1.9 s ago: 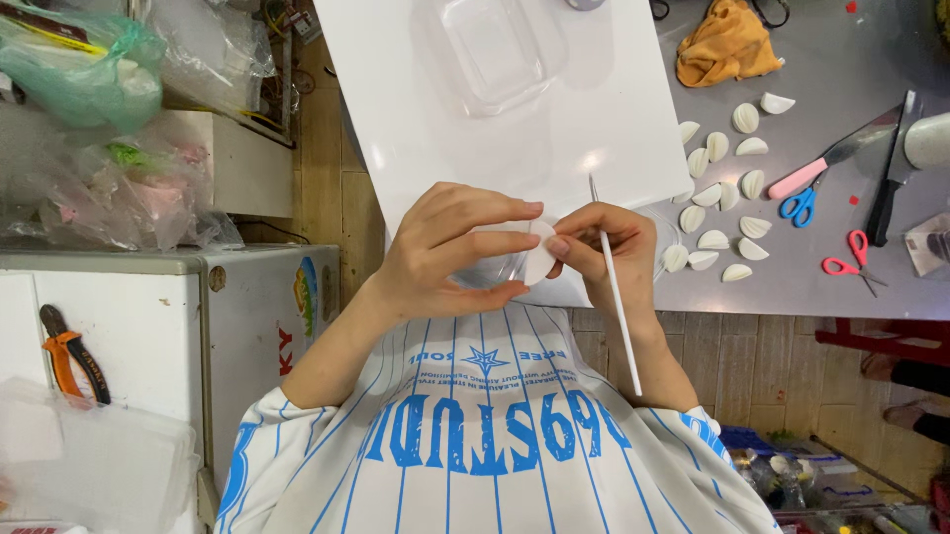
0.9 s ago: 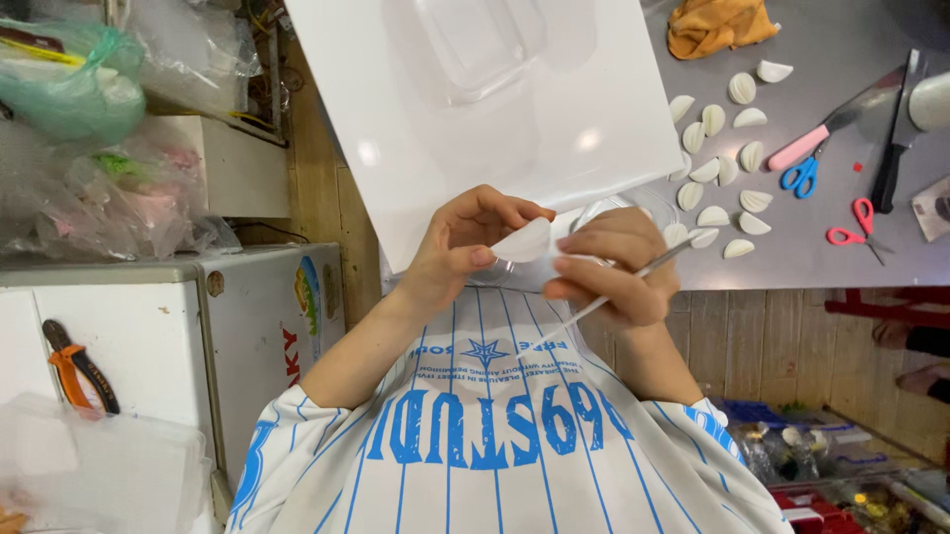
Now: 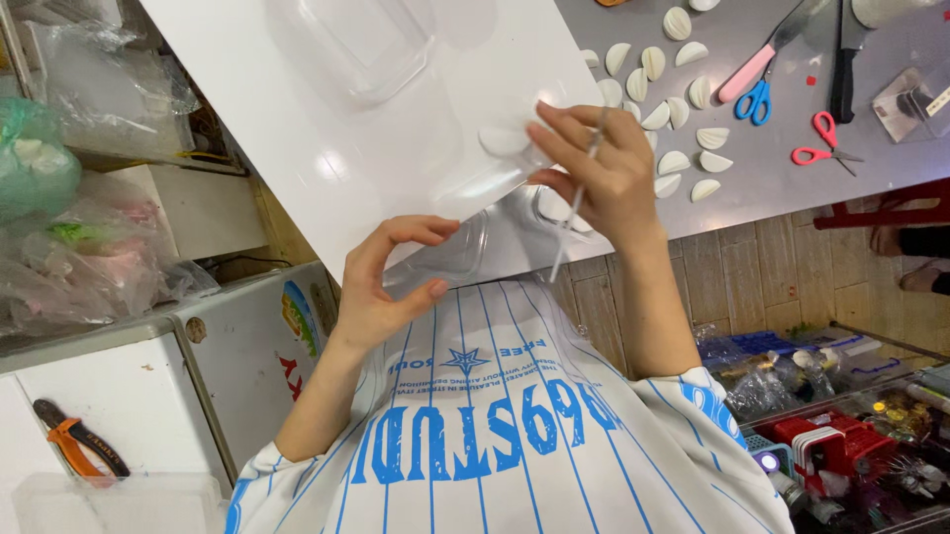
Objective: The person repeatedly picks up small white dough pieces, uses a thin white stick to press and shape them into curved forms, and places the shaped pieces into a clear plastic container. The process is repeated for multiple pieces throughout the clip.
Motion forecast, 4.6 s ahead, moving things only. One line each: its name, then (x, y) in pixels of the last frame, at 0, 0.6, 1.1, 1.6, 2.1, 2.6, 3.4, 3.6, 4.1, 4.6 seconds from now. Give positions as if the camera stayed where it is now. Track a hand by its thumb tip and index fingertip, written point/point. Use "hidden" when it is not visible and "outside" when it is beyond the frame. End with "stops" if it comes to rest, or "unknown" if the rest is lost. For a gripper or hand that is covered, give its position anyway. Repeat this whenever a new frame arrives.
thin white stick: (577, 196) (569, 204) (561, 212) (555, 241) (574, 216) (683, 86) (529, 83) (541, 85) (529, 238) (518, 247)
white dough piece: hidden hidden hidden hidden hidden hidden hidden (536, 68) (462, 242) (449, 252)
stack of white dough discs: hidden hidden hidden hidden hidden (622, 67) (486, 79) (446, 76) stops
clear tub of dough discs: (558, 208) (583, 194) (567, 218) (561, 221) (565, 211) (555, 213) stops
left hand: (446, 288)/(439, 243) (526, 341)/(527, 339) (499, 320)/(495, 319) (482, 307)/(478, 305) (457, 289)/(453, 284) (418, 262)/(418, 255) (427, 280)/(422, 275) (423, 276)/(415, 268) (455, 248)/(440, 268) (448, 265)/(417, 290)
right hand: (532, 179)/(542, 133) (556, 207)/(561, 188) (548, 228)/(544, 195) (547, 240)/(534, 217) (551, 227)/(545, 182) (636, 71)/outside (493, 117)/(490, 4) (485, 116)/outside (496, 258)/(444, 193) (485, 270)/(450, 216)

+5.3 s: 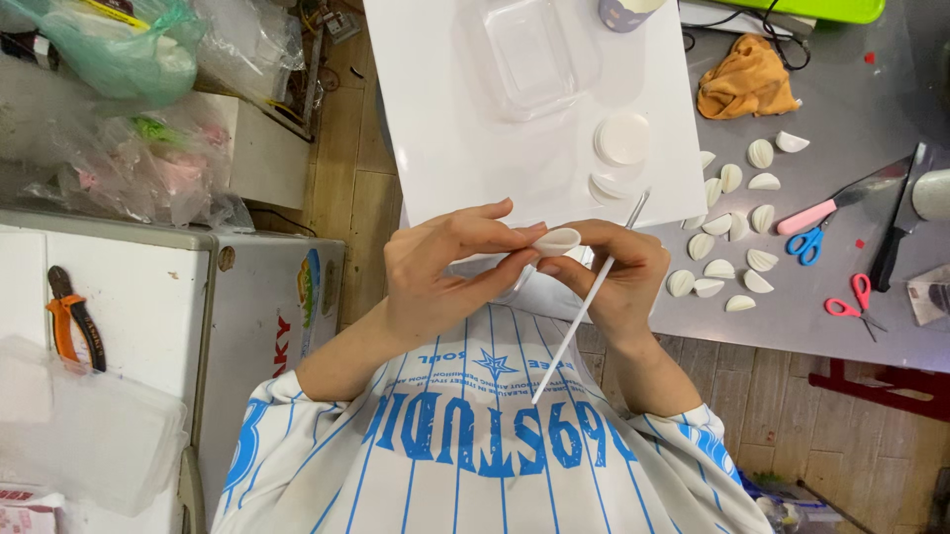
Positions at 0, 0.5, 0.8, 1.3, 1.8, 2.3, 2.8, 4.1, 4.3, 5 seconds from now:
thin white stick: (591, 297) (567, 286) (555, 264) (556, 263) (574, 263) (648, 203) (656, 182) (643, 273) (642, 280) (605, 280)
white dough piece: (555, 240) (515, 248) (503, 240) (482, 226) (495, 223) (479, 204) (504, 175) stops
white dough piece: hidden hidden hidden hidden hidden hidden (647, 152) (593, 236) (587, 239) (566, 216)
left hand: (530, 250)/(515, 231) (527, 258)/(529, 213) (499, 224)/(494, 223) (499, 209)/(471, 208) (494, 219)/(468, 214) (495, 207)/(489, 195) (490, 197)/(478, 174) (583, 253)/(569, 247) (572, 255)/(569, 240) (539, 225)/(518, 208)
right hand: (542, 262)/(554, 236) (516, 262)/(528, 249) (506, 238)/(518, 227) (508, 227)/(515, 211) (520, 226)/(532, 211) (587, 188)/(612, 155) (614, 173)/(658, 121) (612, 265)/(593, 225) (610, 269)/(585, 224) (561, 239)/(568, 222)

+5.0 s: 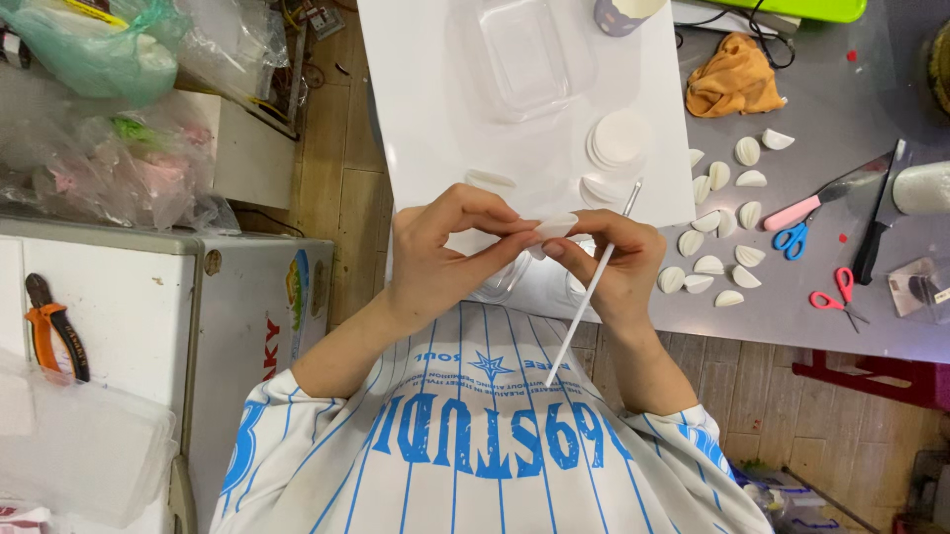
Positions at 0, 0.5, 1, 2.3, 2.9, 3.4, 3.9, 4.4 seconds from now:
thin white stick: (594, 285) (561, 278) (553, 292) (649, 193) (648, 182) (663, 248) (629, 283) (630, 288)
white dough piece: (555, 225) (516, 239) (502, 261) (501, 178) (485, 158) stops
white dough piece: hidden hidden hidden hidden (620, 152) (628, 172) (564, 253) (564, 261)
left hand: (528, 231)/(506, 214) (521, 240)/(523, 214) (481, 259)/(485, 257) (513, 208)/(493, 166) (500, 237)/(467, 182) (535, 248)/(510, 209) (572, 281)/(558, 263) (565, 276)/(549, 267)
right hand: (549, 244)/(556, 226) (518, 248)/(531, 244) (507, 266)/(515, 253) (603, 183)/(647, 145) (600, 178)/(644, 129) (614, 207)/(636, 152) (597, 275)/(574, 237) (584, 279)/(569, 238)

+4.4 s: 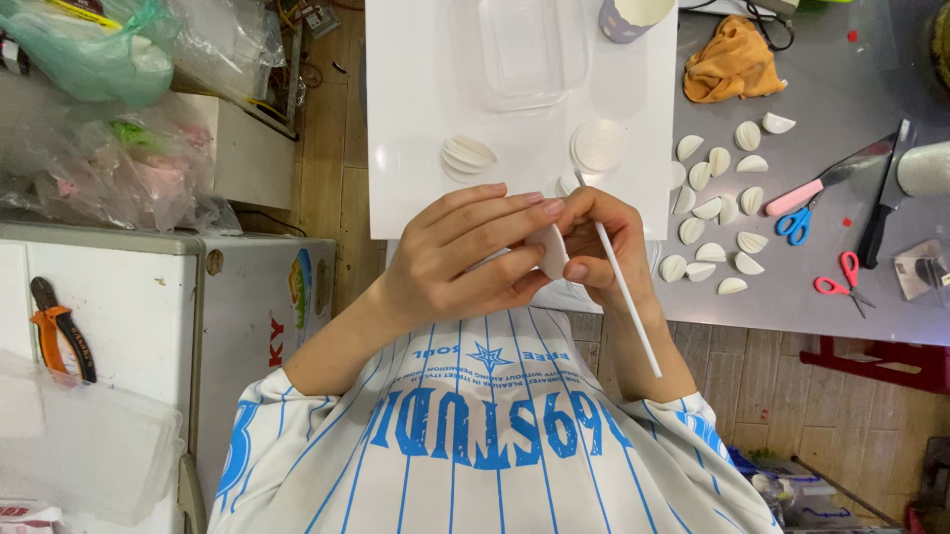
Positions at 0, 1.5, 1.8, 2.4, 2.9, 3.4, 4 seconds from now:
thin white stick: (619, 276) (537, 267) (524, 273) (522, 246) (536, 244) (545, 215) (545, 218)
white dough piece: (471, 150) (471, 150) (471, 150) (471, 150) (489, 133) (481, 152) (486, 143)
white dough piece: (551, 251) hidden (464, 249) (467, 213) (475, 216) (485, 196) (482, 202)
left hand: (552, 266)/(534, 257) (478, 243)/(494, 228) (465, 249)/(458, 240) (470, 224)/(440, 188) (472, 155)/(468, 140) (480, 165)/(492, 133) (478, 165)/(460, 152)
right hand: (572, 268)/(558, 228) (490, 247)/(503, 240) (478, 245)/(481, 236) (492, 216)/(498, 211) (497, 222)/(506, 212) (507, 193)/(514, 187) (503, 196)/(512, 193)

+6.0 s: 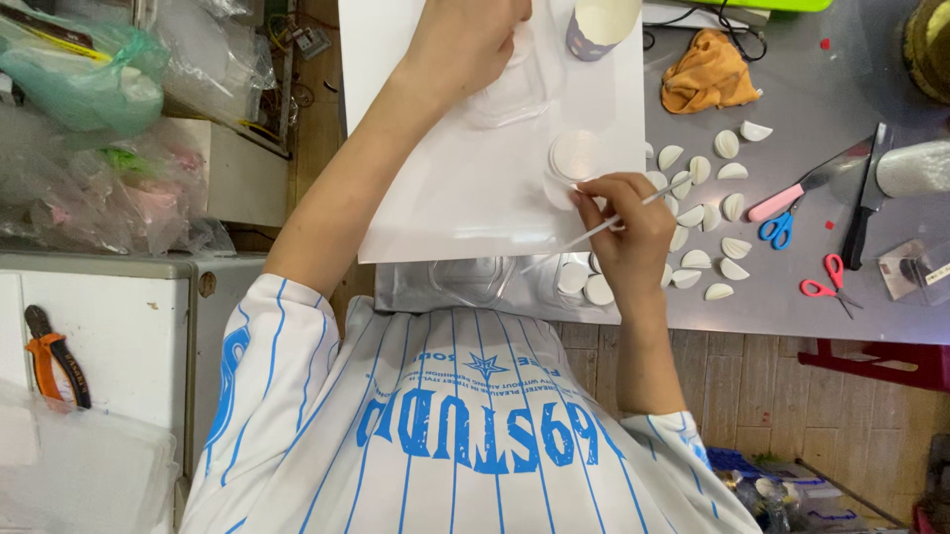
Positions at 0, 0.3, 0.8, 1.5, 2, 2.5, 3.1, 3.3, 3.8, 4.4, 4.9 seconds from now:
thin white stick: (609, 224) (600, 80) (625, 48) (583, 62) (557, 56) (552, 65) (631, 143) (642, 153) (609, 263) (575, 272) (559, 263)
white dough piece: (561, 193) (550, 78) (576, 50) (545, 74) hidden hidden hidden hidden hidden hidden hidden
white dough piece: hidden hidden hidden hidden hidden hidden (596, 116) (607, 118) (550, 225) (529, 217) (518, 202)
glossy white board: (497, 119) (497, 119) (497, 119) (497, 119) (497, 119) (501, 111) (491, 105) (494, 98) (482, 97) stops
clear plastic container: (515, 82) (515, 82) (515, 82) (515, 82) (515, 82) (513, 51) (488, 31) stops
right hand: (576, 188)/(587, 184) (569, 73)/(580, 60) (601, 45)/(601, 34) (571, 60)/(571, 54) (560, 41)/(554, 50) (533, 48)/(541, 18) (587, 150)/(617, 82) (596, 151)/(628, 86) (576, 244)/(544, 208) (532, 241)/(535, 209) (514, 219)/(517, 207)

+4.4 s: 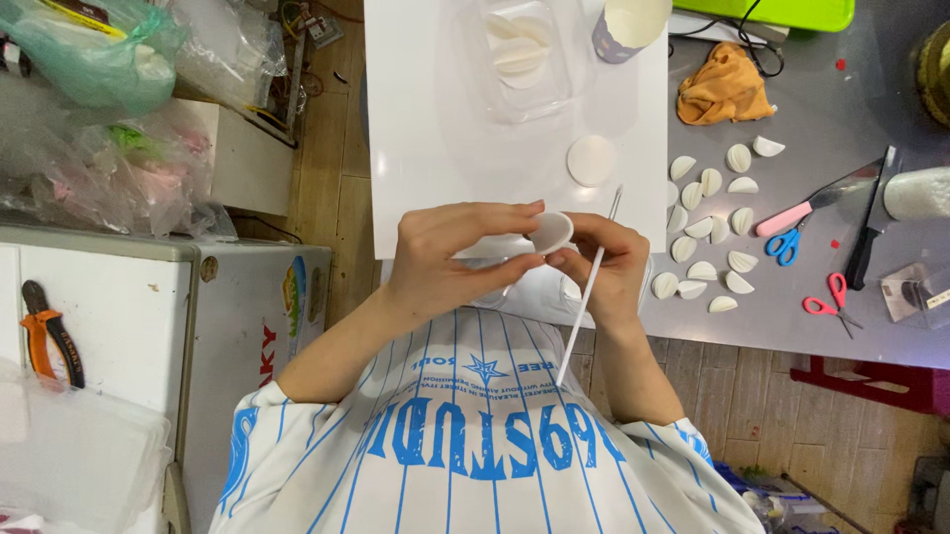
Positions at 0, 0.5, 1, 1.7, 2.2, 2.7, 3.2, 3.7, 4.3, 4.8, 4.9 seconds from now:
thin white stick: (589, 288) (572, 277) (541, 252) (536, 255) (533, 255) (557, 271) (550, 262) (547, 266) (552, 257) (635, 149) (643, 76)
white dough piece: (548, 231) (537, 215) (498, 218) (495, 207) (504, 212) (510, 221) (516, 227) (509, 237) (503, 224) (561, 123) (568, 69)
left hand: (533, 255)/(530, 219) (514, 223)/(511, 194) (491, 211)/(499, 201) (488, 201)/(456, 202) (492, 209)/(461, 208) (499, 228)/(471, 220) (506, 221)/(500, 213) (498, 225)/(494, 229) (500, 228)/(489, 218) (487, 213)/(465, 155) (476, 211)/(464, 157)
right hand: (548, 254)/(552, 221) (530, 230)/(535, 218) (501, 227)/(511, 215) (504, 214)/(513, 200) (505, 218)/(513, 206) (527, 220)/(531, 212) (509, 236)/(526, 215) (508, 237)/(516, 228) (509, 229)/(519, 216) (564, 135)/(584, 115) (584, 85)/(603, 72)

